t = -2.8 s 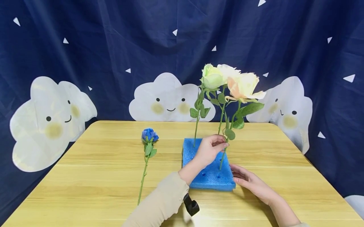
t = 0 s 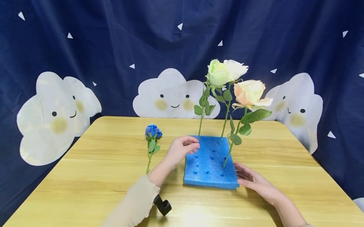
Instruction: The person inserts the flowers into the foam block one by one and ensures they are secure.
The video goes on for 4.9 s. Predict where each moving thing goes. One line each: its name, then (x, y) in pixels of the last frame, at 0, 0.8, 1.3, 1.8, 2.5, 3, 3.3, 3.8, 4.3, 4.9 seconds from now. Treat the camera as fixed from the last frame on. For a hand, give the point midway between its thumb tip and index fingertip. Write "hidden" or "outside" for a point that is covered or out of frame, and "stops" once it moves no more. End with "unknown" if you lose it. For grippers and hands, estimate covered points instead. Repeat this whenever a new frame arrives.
blue rose: (152, 150) (152, 150) (152, 150) (153, 150) (156, 150) (156, 150) (157, 149) (155, 142) (163, 132) (174, 124)
left hand: (198, 145) (158, 148) (147, 158) (149, 161) (148, 163) (149, 162) (151, 162) (152, 156) (159, 150) (169, 146)

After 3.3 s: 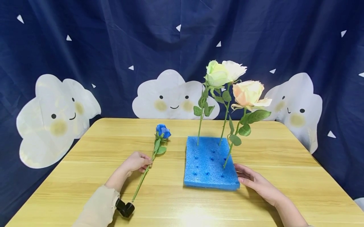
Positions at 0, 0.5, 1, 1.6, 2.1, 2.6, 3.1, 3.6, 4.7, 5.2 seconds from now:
blue rose: (156, 150) (154, 143) (162, 133) (173, 125) (184, 117) (195, 113) (201, 118) (202, 121) (205, 130) (206, 131)
left hand: (151, 163) (152, 157) (159, 151) (168, 147) (181, 139) (193, 136) (200, 140) (200, 141) (201, 150) (201, 151)

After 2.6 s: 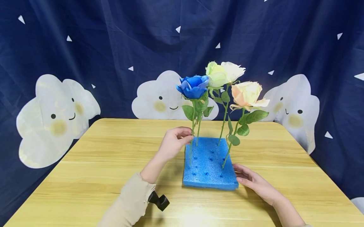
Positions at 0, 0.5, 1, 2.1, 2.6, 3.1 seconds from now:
blue rose: (194, 113) (200, 118) (201, 121) (204, 130) stops
left hand: (192, 136) (199, 140) (199, 141) (200, 150) stops

